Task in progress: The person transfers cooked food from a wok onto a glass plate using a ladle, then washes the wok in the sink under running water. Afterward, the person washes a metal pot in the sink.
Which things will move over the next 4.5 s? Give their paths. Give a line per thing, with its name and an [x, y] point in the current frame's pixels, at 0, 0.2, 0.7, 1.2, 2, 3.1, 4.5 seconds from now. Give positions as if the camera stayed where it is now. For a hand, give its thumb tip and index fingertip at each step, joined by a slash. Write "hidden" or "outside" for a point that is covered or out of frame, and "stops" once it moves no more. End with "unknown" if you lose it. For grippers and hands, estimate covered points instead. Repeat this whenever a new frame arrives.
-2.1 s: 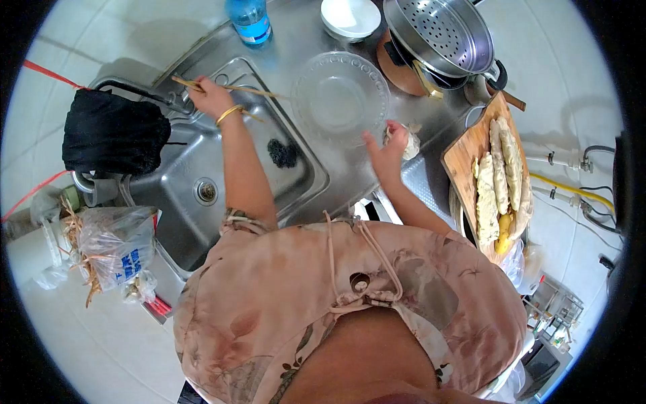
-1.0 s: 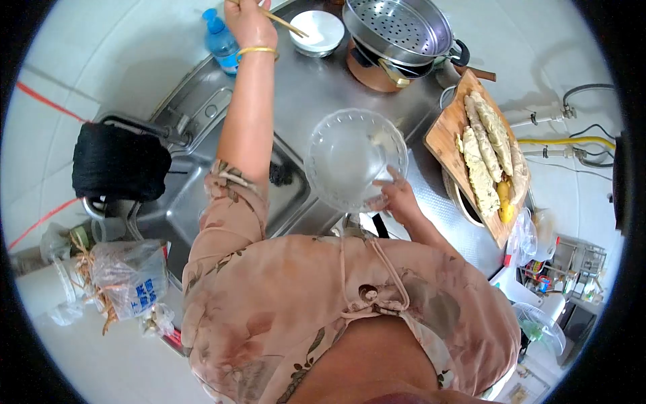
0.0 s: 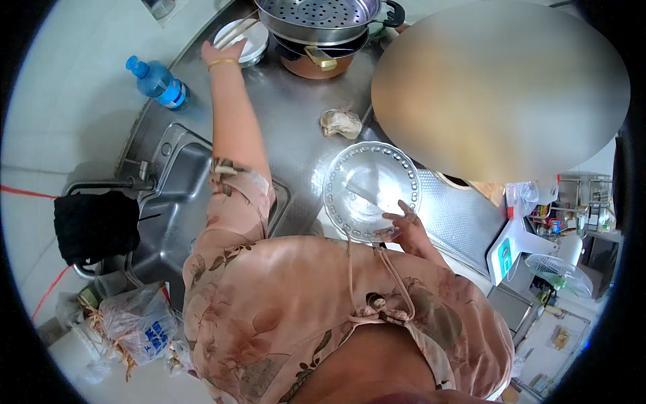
clear glass plate: [371, 191] [397, 213] [491, 299] [506, 314] [553, 276] [558, 265] [558, 265]
left hand: [205, 38]/[224, 38] [206, 87]/[222, 78] [488, 293]/[482, 283] [502, 310]/[500, 304] [547, 287]/[548, 275] [555, 269]/[552, 273] [571, 277]/[571, 277]
right hand: [397, 221]/[400, 204] [416, 246]/[417, 228] [478, 320]/[480, 307] [501, 330]/[498, 324] [520, 329]/[517, 327] [571, 278]/[572, 276] [578, 268]/[579, 264]

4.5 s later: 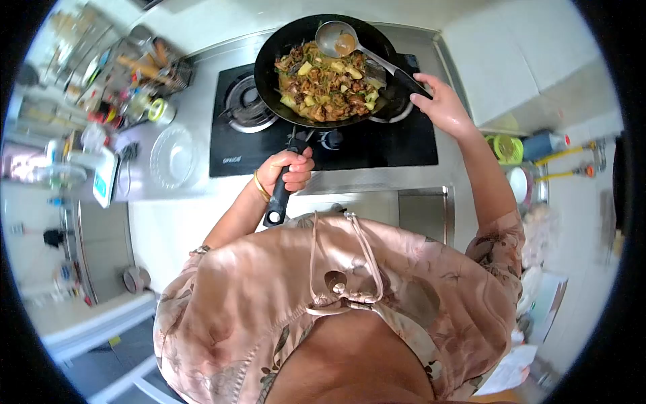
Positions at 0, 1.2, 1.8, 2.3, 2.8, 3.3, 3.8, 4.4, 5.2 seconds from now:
black wok: [325, 72] [170, 157] [165, 154] [168, 152] [170, 150] [167, 154] [163, 155] stops
metal ladle with black handle: [367, 54] [184, 155] [194, 146] [210, 140] [193, 135] [200, 156] [223, 146] [199, 116] [223, 140]
left hand: [301, 159]/[303, 156] [186, 215]/[186, 214] [187, 207]/[186, 206] [193, 203]/[192, 202] [194, 206]/[193, 204] [194, 206]/[193, 203] [191, 207]/[190, 204] [193, 217]/[191, 213] [189, 211]/[185, 209]
right hand: [413, 96]/[418, 77] [204, 160]/[186, 158] [222, 144]/[198, 141] [241, 141]/[221, 136] [228, 148]/[208, 138] [234, 154]/[215, 151] [259, 140]/[237, 138] [222, 135]/[207, 122] [256, 157]/[238, 144]

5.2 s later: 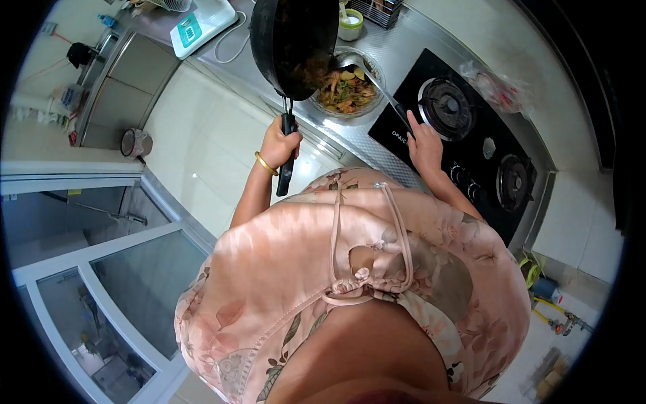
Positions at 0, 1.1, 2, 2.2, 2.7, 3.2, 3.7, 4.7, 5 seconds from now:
black wok: [295, 43] [300, 21] [295, 8] [293, 9] [285, 5] [289, 8] [297, 6] [309, 17] [312, 21]
metal ladle with black handle: [374, 83] [384, 73] outside outside [362, 9] [365, 56] [368, 40] [378, 60] [361, 62]
left hand: [300, 134]/[295, 128] [298, 129]/[293, 122] [297, 128]/[296, 118] [306, 129]/[304, 118] [292, 120]/[291, 111] [291, 125]/[290, 114] [293, 127]/[293, 114] unknown
right hand: [411, 137]/[410, 112] [418, 134]/[423, 112] [368, 58]/[381, 38] [330, 69]/[344, 43] [416, 87]/[415, 58] [417, 111]/[411, 87] [418, 96]/[412, 72] [415, 120]/[414, 93] [412, 115]/[406, 92]

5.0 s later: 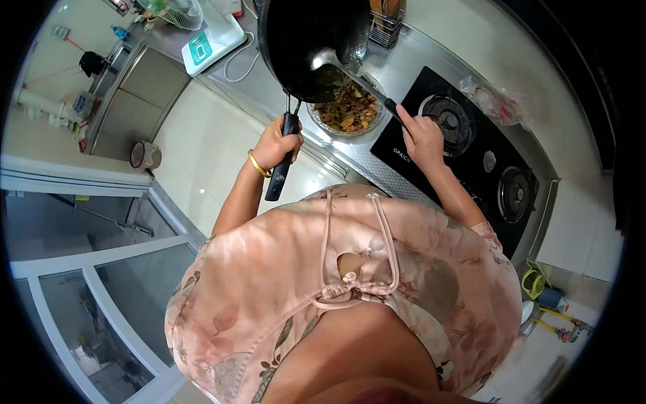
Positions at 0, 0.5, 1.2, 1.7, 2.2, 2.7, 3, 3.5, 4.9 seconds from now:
clear glass plate: [346, 104] [346, 104] [346, 104] [346, 104] [346, 104] [346, 104] [346, 104] [346, 104] [314, 99]
black wok: [313, 43] [313, 47] [308, 47] [300, 44] [296, 43] [290, 46] [277, 47] [269, 65] [143, 198]
metal ladle with black handle: [358, 81] [364, 80] [368, 95] [371, 104] [359, 76] [363, 98] [386, 110] [330, 85] [156, 205]
left hand: [298, 140]/[299, 129] [299, 141]/[300, 130] [299, 136]/[297, 127] [299, 131]/[297, 123] [299, 135]/[296, 126] [297, 135]/[295, 128] [294, 134]/[293, 127] [281, 144]/[288, 137] [166, 241]/[165, 233]
right hand: [408, 130]/[401, 108] [407, 129]/[401, 109] [402, 148]/[400, 128] [408, 156]/[405, 137] [400, 128]/[395, 109] [405, 152]/[401, 132] [420, 169]/[422, 147] [372, 144]/[371, 117] [328, 124]/[323, 117]

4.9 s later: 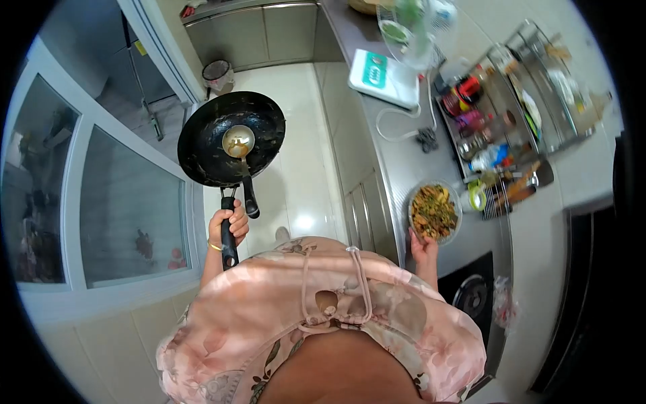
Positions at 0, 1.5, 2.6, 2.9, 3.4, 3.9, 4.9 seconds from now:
black wok: [231, 138] outside [262, 8] stops
metal ladle with black handle: [243, 164] outside [260, 6] [257, 11] stops
steel wool scrubber: hidden [292, 22] [292, 22] [292, 22] [291, 21] [279, 13] [260, 14]
left hand: [228, 213]/[236, 205] outside [249, 3]/[250, 6] [243, 11]/[241, 14] [251, 7]/[248, 10] stops
right hand: [425, 237]/[422, 226] outside outside outside [288, 20]/[290, 20] [278, 11]/[278, 10] [261, 13]/[259, 13]

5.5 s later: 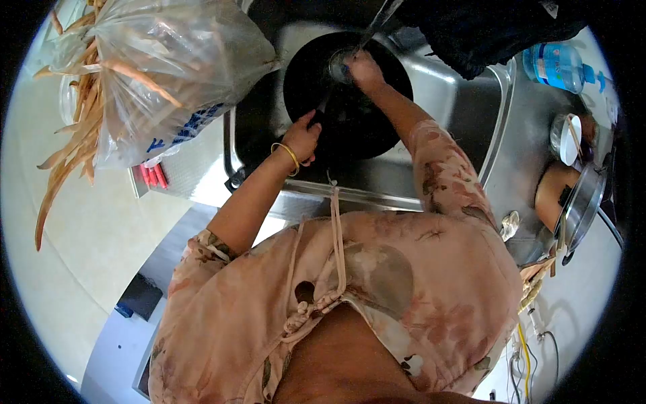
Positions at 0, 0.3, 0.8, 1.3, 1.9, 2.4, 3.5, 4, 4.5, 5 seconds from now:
metal ladle with black handle: [328, 91] [331, 90] [333, 92] [330, 96] [330, 95] [334, 92] [343, 106] [340, 114] [340, 114] [338, 109]
steel wool scrubber: [346, 71] [343, 74] [350, 65] [347, 71] [344, 65] [365, 71] [361, 67] [344, 73] [349, 61] [352, 69]
left hand: [319, 127]/[313, 113] [321, 127]/[315, 114] [325, 126]/[318, 112] [324, 131]/[319, 115] [327, 131]/[321, 117] [323, 122]/[310, 110] [336, 160]/[333, 162] [331, 159]/[322, 141] [339, 153]/[331, 143] [337, 149]/[330, 134]
right hand: [349, 68]/[347, 62] [343, 86]/[339, 76] [354, 72]/[353, 68] [351, 79]/[349, 76] [343, 67]/[341, 62] [369, 79]/[365, 74] [359, 78]/[355, 69] [345, 82]/[335, 78] [348, 69]/[343, 59] [348, 82]/[342, 73]

